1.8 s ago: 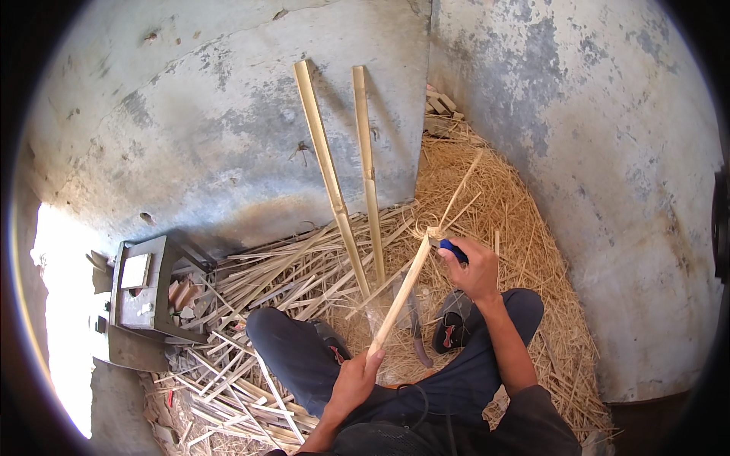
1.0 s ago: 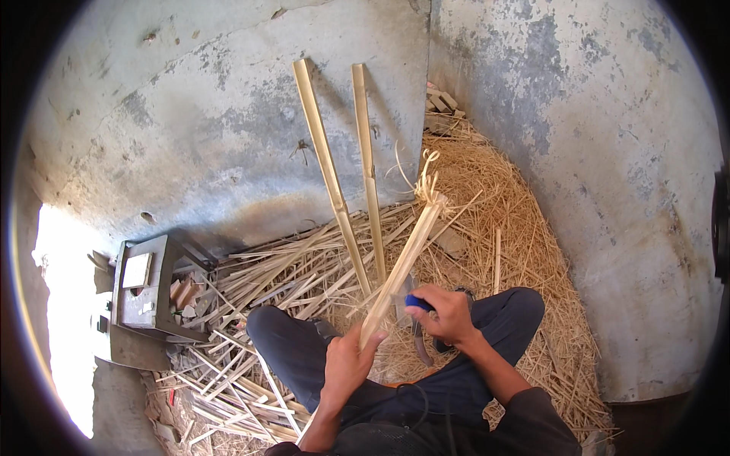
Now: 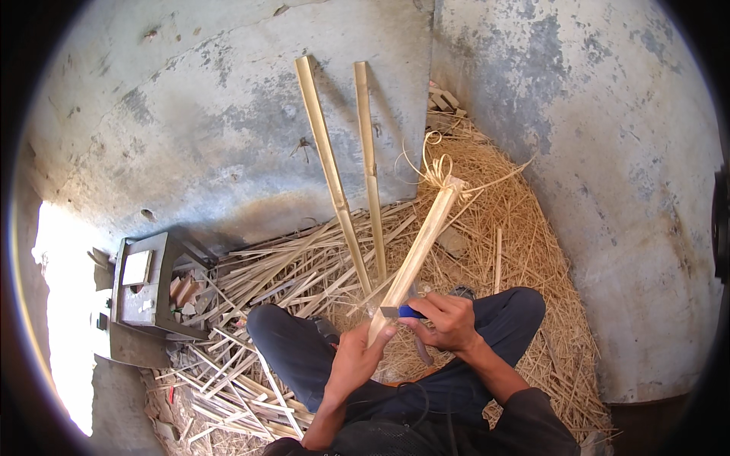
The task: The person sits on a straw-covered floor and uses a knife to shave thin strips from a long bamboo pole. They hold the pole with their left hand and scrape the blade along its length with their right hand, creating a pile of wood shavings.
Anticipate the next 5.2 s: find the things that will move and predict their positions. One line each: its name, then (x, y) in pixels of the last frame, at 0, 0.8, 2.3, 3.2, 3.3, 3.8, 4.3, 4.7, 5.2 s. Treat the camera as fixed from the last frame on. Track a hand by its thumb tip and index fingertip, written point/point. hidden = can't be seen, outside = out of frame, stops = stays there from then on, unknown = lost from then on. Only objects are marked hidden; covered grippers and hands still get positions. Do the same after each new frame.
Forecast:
bamboo strip with curled shavings: (403, 280) (397, 310) (410, 289) (403, 308) (403, 307) (404, 306) (409, 280) stops
blue-handled utility knife: (407, 311) (466, 248) (434, 287) (463, 245) (463, 244) (466, 246) (416, 306) (409, 314) (411, 307)
left hand: (392, 326)/(388, 331) (379, 354)/(378, 367) (385, 335)/(388, 342) (376, 353)/(378, 358) (376, 353)/(378, 358) (376, 349)/(381, 361) (383, 329)/(390, 344) stops
right hand: (402, 321)/(408, 303) (455, 248)/(457, 245) (424, 292)/(435, 281) (451, 245)/(460, 239) (452, 244)/(460, 238) (455, 250)/(458, 248) (410, 316)/(417, 301) (403, 323)/(411, 307) (404, 316)/(411, 301)

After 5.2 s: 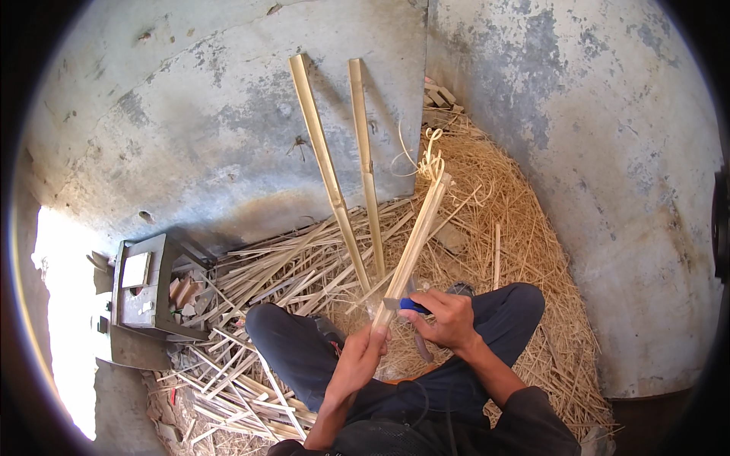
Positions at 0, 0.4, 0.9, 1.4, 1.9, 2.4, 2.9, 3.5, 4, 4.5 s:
bamboo strip with curled shavings: (401, 277) (398, 287) (398, 300) (395, 308) (394, 295) (398, 290) (397, 301) (395, 309) (379, 291) (392, 290)
blue-handled utility knife: (408, 304) (419, 290) (448, 254) (454, 247) (423, 287) (427, 278) (450, 247) (455, 253) (452, 273) (461, 263)
left hand: (380, 328)/(387, 340) (378, 336)/(384, 349) (374, 349)/(379, 364) (372, 357)/(376, 371) (371, 345)/(377, 361) (374, 340)/(380, 358) (374, 353)/(379, 368) (367, 358)/(370, 375) (354, 339)/(360, 356) (358, 339)/(362, 361)
right hand: (402, 313)/(409, 298) (409, 295)/(420, 284) (437, 258)/(445, 249) (443, 246)/(449, 244) (413, 296)/(423, 283) (416, 286)/(427, 274) (441, 250)/(450, 242) (455, 243)/(443, 257) (437, 281)/(439, 271) (456, 270)/(451, 264)

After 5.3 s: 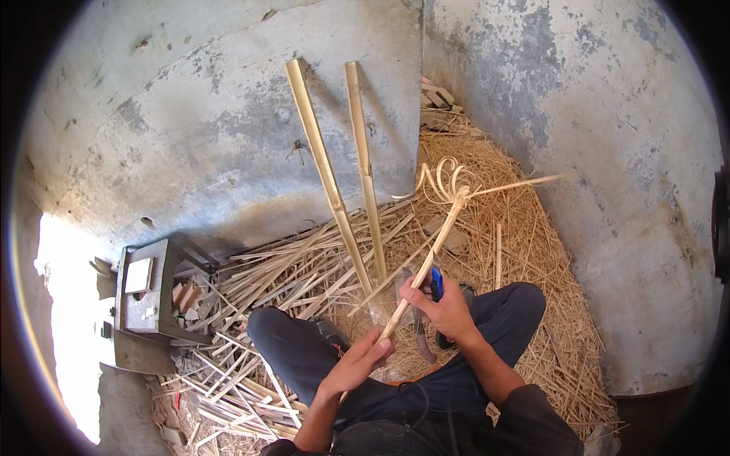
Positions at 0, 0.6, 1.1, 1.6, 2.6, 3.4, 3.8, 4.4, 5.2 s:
bamboo strip with curled shavings: (416, 283) (412, 272) (406, 271) (400, 280) (404, 301) (404, 276) (399, 275) (398, 274) (361, 277)
blue-handled utility knife: (437, 282) (413, 313) (409, 308) (426, 284) (458, 239) (410, 310) (399, 314) (397, 314) (466, 256)
left hand: (386, 336)/(396, 345) (390, 331)/(388, 325) (390, 328)/(380, 322) (383, 333)/(374, 329) (375, 355)/(374, 362) (379, 329)/(385, 339) (385, 328)/(377, 326) (386, 328)/(374, 328) (349, 330)/(343, 337)
right hand: (403, 293)/(400, 287) (406, 325)/(414, 305) (403, 318)/(411, 300) (416, 292)/(427, 279) (463, 234)/(452, 245) (403, 320)/(410, 302) (393, 324)/(402, 308) (393, 325)/(401, 308) (454, 257)/(461, 248)

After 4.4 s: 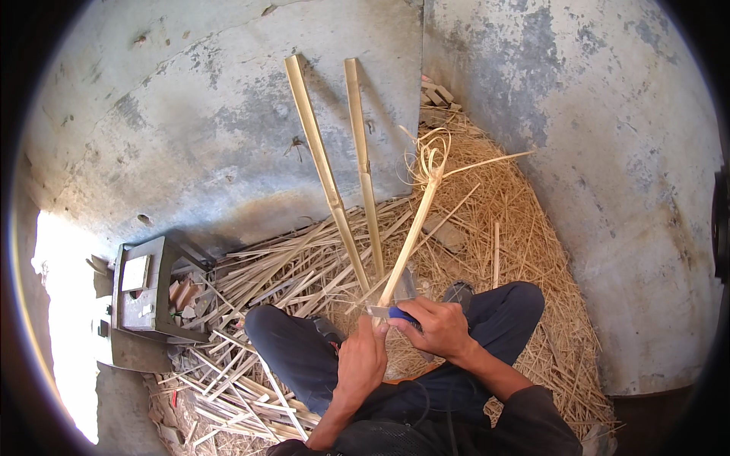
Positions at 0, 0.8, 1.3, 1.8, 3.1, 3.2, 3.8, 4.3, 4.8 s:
bamboo strip with curled shavings: (397, 272) (360, 274) (395, 269) (390, 279) (397, 278) (396, 278) (396, 306) (405, 278) (403, 277)
blue-handled utility knife: (396, 312) (466, 254) (397, 304) (437, 260) (403, 302) (402, 302) (458, 243) (408, 311) (411, 302)
left hand: (385, 326)/(373, 326) (348, 328)/(341, 335) (379, 319)/(367, 324) (373, 326)/(363, 333) (379, 329)/(370, 327) (378, 329)/(370, 328) (371, 355)/(363, 361) (379, 334)/(379, 343) (381, 328)/(375, 335)
right hand: (392, 323)/(400, 307) (454, 256)/(461, 246) (391, 316)/(398, 299) (428, 263)/(436, 254) (397, 311)/(406, 295) (397, 311)/(406, 295) (449, 245)/(453, 242) (400, 320)/(411, 306) (404, 308)/(415, 295)

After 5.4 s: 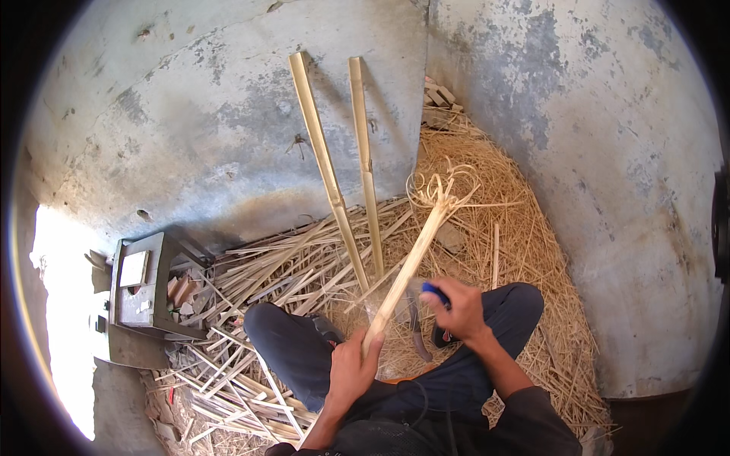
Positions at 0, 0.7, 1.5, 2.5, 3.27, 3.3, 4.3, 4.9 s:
bamboo strip with curled shavings: (397, 290) (400, 281) (395, 311) (408, 292) (424, 286) (424, 286) (408, 275) (409, 302)
blue-handled utility knife: (431, 290) (408, 305) (459, 248) (463, 271) (458, 270) (458, 270) (409, 313) (467, 250)
left hand: (380, 336)/(372, 338) (387, 330)/(374, 328) (378, 356)/(369, 353) (372, 326)/(388, 346) (387, 326)/(396, 341) (390, 327)/(397, 340) (387, 326)/(384, 322) (382, 348)/(380, 355)
right hand: (421, 296)/(429, 285) (402, 311)/(413, 299) (451, 248)/(457, 243) (440, 279)/(437, 261) (430, 280)/(428, 261) (430, 279)/(429, 260) (404, 325)/(411, 307) (457, 253)/(463, 245)

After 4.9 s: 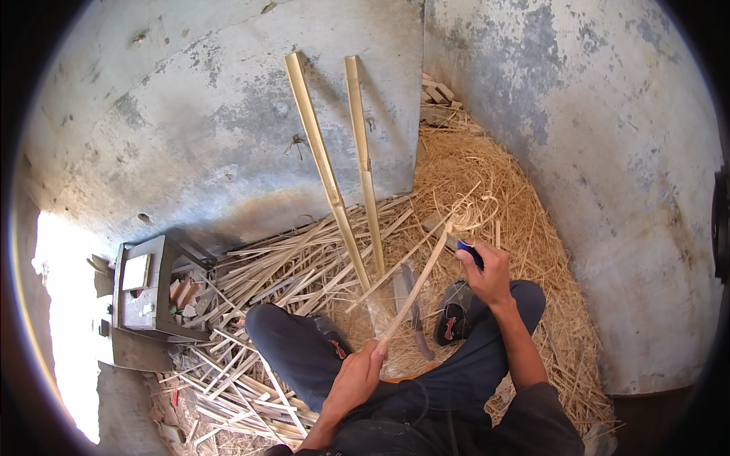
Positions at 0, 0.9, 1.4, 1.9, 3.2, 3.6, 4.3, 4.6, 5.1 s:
bamboo strip with curled shavings: (409, 301) (405, 282) (399, 283) (401, 302) (398, 276) (404, 288) (402, 302) (403, 295) (404, 278)
blue-handled utility knife: (467, 249) (411, 305) (408, 299) (451, 241) (398, 312) (444, 263) (457, 246) (448, 270) (403, 316)
left hand: (382, 347)/(381, 354) (382, 325)/(387, 336) (376, 330)/(379, 338) (373, 347)/(377, 358) (381, 323)/(369, 325) (383, 334)/(370, 336) (375, 349)/(367, 350) (376, 341)/(376, 353) (379, 325)/(383, 337)
right hand: (457, 252)/(463, 243) (405, 315)/(411, 298) (404, 307)/(411, 293) (451, 242)/(444, 248) (393, 322)/(401, 305) (428, 275)/(437, 266) (455, 242)/(448, 254) (436, 274)/(438, 268) (397, 326)/(406, 310)

